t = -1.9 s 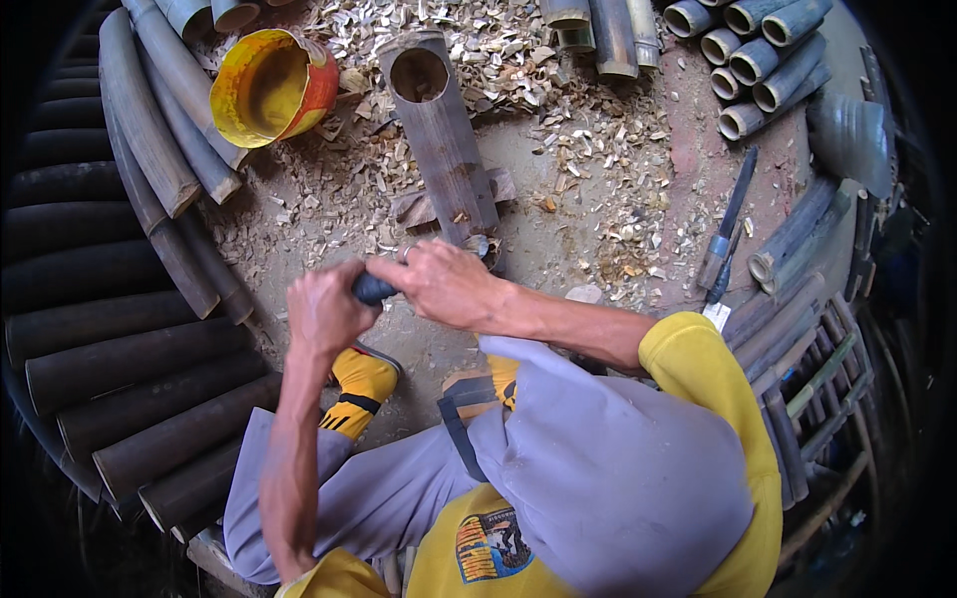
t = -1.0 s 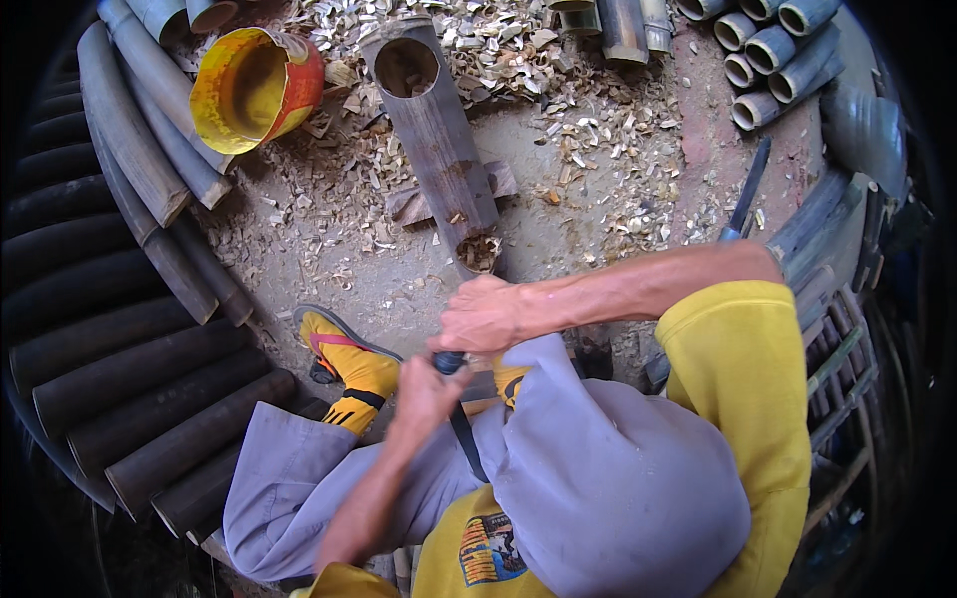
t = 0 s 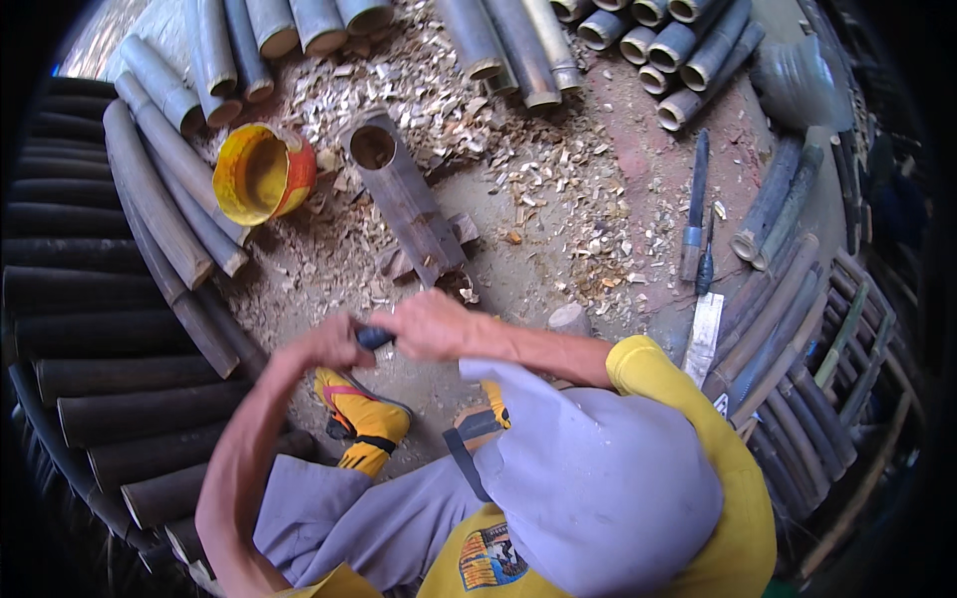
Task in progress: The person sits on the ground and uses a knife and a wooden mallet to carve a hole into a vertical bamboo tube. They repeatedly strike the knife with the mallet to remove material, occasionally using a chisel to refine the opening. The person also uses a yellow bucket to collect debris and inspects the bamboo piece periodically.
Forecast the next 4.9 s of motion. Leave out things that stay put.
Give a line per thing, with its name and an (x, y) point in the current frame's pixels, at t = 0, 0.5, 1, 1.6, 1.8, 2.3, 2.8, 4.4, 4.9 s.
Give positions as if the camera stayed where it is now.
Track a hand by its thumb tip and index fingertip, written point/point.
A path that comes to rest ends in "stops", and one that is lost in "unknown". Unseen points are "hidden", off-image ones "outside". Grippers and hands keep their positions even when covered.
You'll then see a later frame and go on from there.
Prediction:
curved knife with black wrapped handle: (384, 333) (590, 262) (643, 180) (645, 195) stops
long gray-brown bamboo pole: (468, 30) (468, 30) (468, 30) outside outside (446, 147) (407, 266) outside (216, 575)
left hand: (376, 345)/(374, 336) (530, 357)/(513, 308) (423, 335)/(417, 319) (469, 322)/(465, 304) (460, 322)/(457, 304) (395, 194)/(429, 173) (375, 391)/(255, 171) (555, 476)/(464, 398) (348, 490)/(255, 422)
right hand: (408, 328)/(384, 308) (568, 248)/(574, 226) (629, 187)/(649, 170) (461, 61)/(489, 16) (466, 84)/(449, 97) (559, 395)/(560, 337) (471, 309)/(468, 261) unknown

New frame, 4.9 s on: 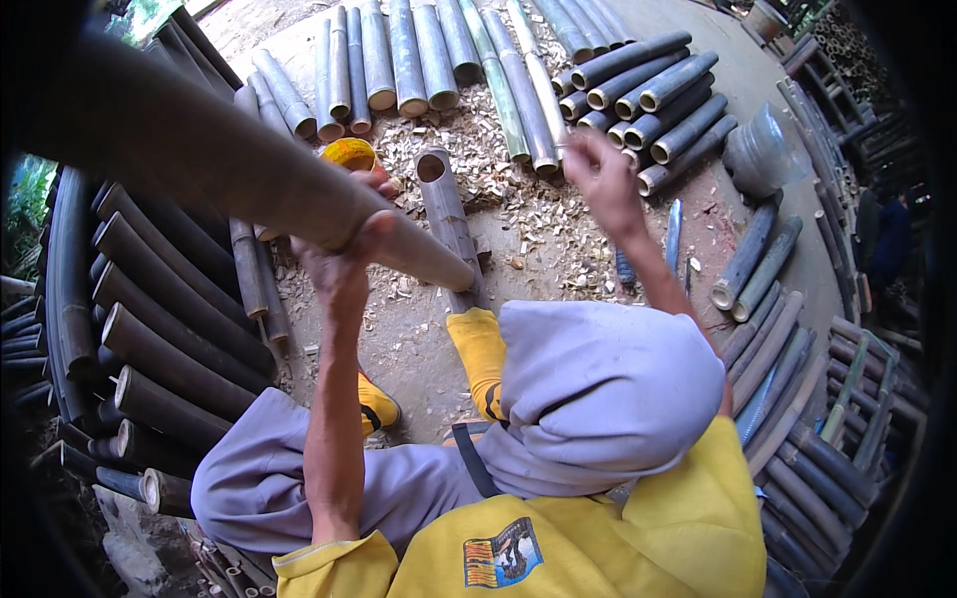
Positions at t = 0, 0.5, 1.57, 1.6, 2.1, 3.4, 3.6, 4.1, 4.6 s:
curved knife with black wrapped handle: (624, 266) (624, 266) (624, 266) (624, 266) (624, 266) (624, 266) (624, 266) (621, 247) (585, 193)
long gray-brown bamboo pole: (277, 182) (300, 235) (510, 88) (503, 97) (522, 186) (492, 116) (527, 104) (537, 126) (537, 126)
left hand: (385, 217)/(355, 175) (340, 233)/(318, 191) (396, 196)/(423, 157) (377, 190)/(415, 161) (506, 291)/(497, 229) (493, 259)/(482, 229) (475, 269)/(473, 253) (432, 278)/(429, 268) (430, 287)/(427, 279)
right hand: (569, 151)/(565, 143) (574, 376)/(570, 347) (558, 292)/(555, 288) (552, 282)/(549, 279) (529, 195)/(498, 194) (511, 274)/(522, 255) (544, 199)/(566, 195) (616, 278)/(632, 258) (574, 224)/(592, 210)

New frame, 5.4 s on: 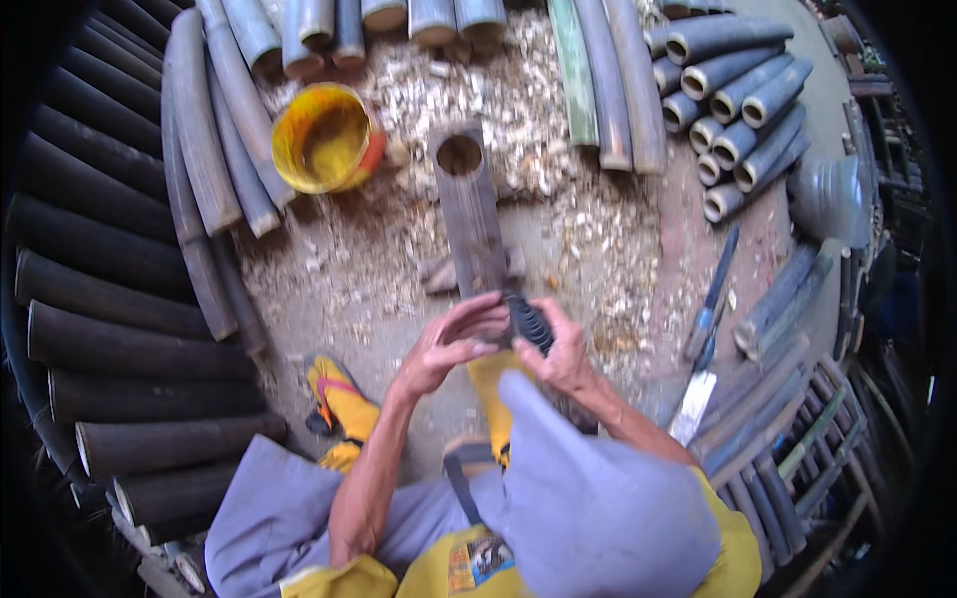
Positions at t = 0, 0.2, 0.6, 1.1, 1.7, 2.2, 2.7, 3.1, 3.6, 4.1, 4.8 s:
curved knife with black wrapped handle: (522, 314) (551, 372) (545, 335) (539, 299) (555, 345) (549, 313) (551, 346) (518, 355) (417, 375) (413, 385) (421, 401)
left hand: (481, 349)/(494, 299) (539, 354)/(533, 343) (543, 328)/(543, 328) (515, 300)/(530, 280) (538, 332)/(553, 340) (538, 305)/(556, 293) (541, 339)/(554, 341) (513, 371)/(511, 353) (384, 396)/(386, 360) (407, 401)/(403, 380) (418, 418)/(411, 400)
right hand: (519, 343)/(526, 306) (546, 391)/(554, 366) (567, 356)/(573, 336) (553, 268)/(552, 261) (585, 353)/(579, 337) (585, 294)/(572, 284) (584, 360)/(571, 342) (515, 391)/(512, 366) (433, 382)/(415, 350) (437, 384)/(414, 366) (445, 394)/(418, 380)

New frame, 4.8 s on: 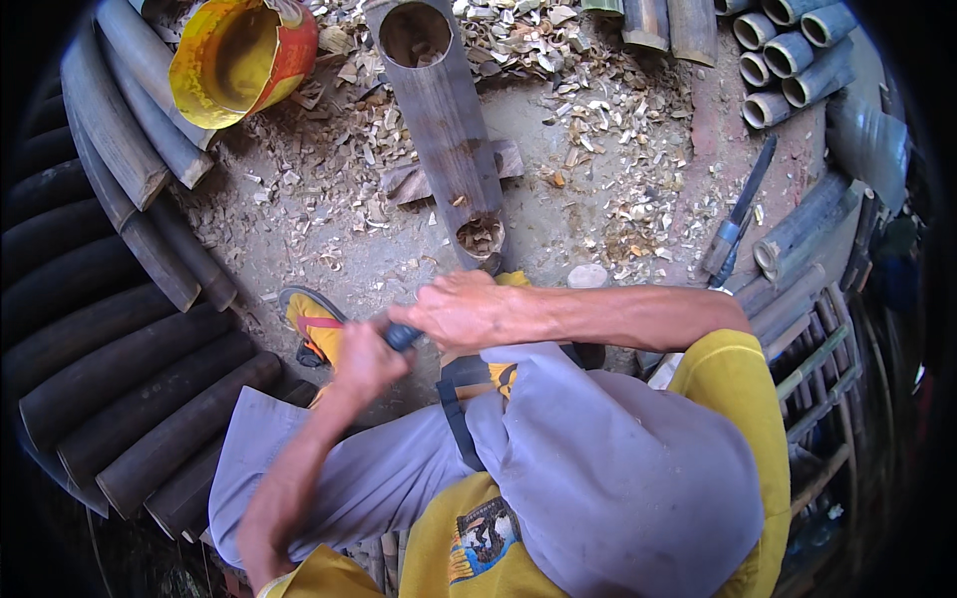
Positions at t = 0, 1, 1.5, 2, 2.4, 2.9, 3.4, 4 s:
curved knife with black wrapped handle: (410, 329) (440, 324) (435, 180) (490, 275) (704, 179) (708, 162) stops
long gray-brown bamboo pole: (691, 27) (691, 27) (691, 27) (691, 27) (691, 27) outside (751, 111) (587, 563)
left hand: (408, 351)/(399, 329) (448, 340)/(432, 324) (374, 169)/(375, 156) (509, 311)/(489, 290) (496, 271)/(495, 228) (501, 275)/(508, 253) (539, 217)/(517, 167) unknown
right hand: (434, 327)/(402, 314) (450, 319)/(433, 313) (430, 199)/(437, 156) (496, 322)/(508, 234) (686, 180)/(706, 175) outside (593, 279)/(619, 220) (499, 257)/(528, 207)

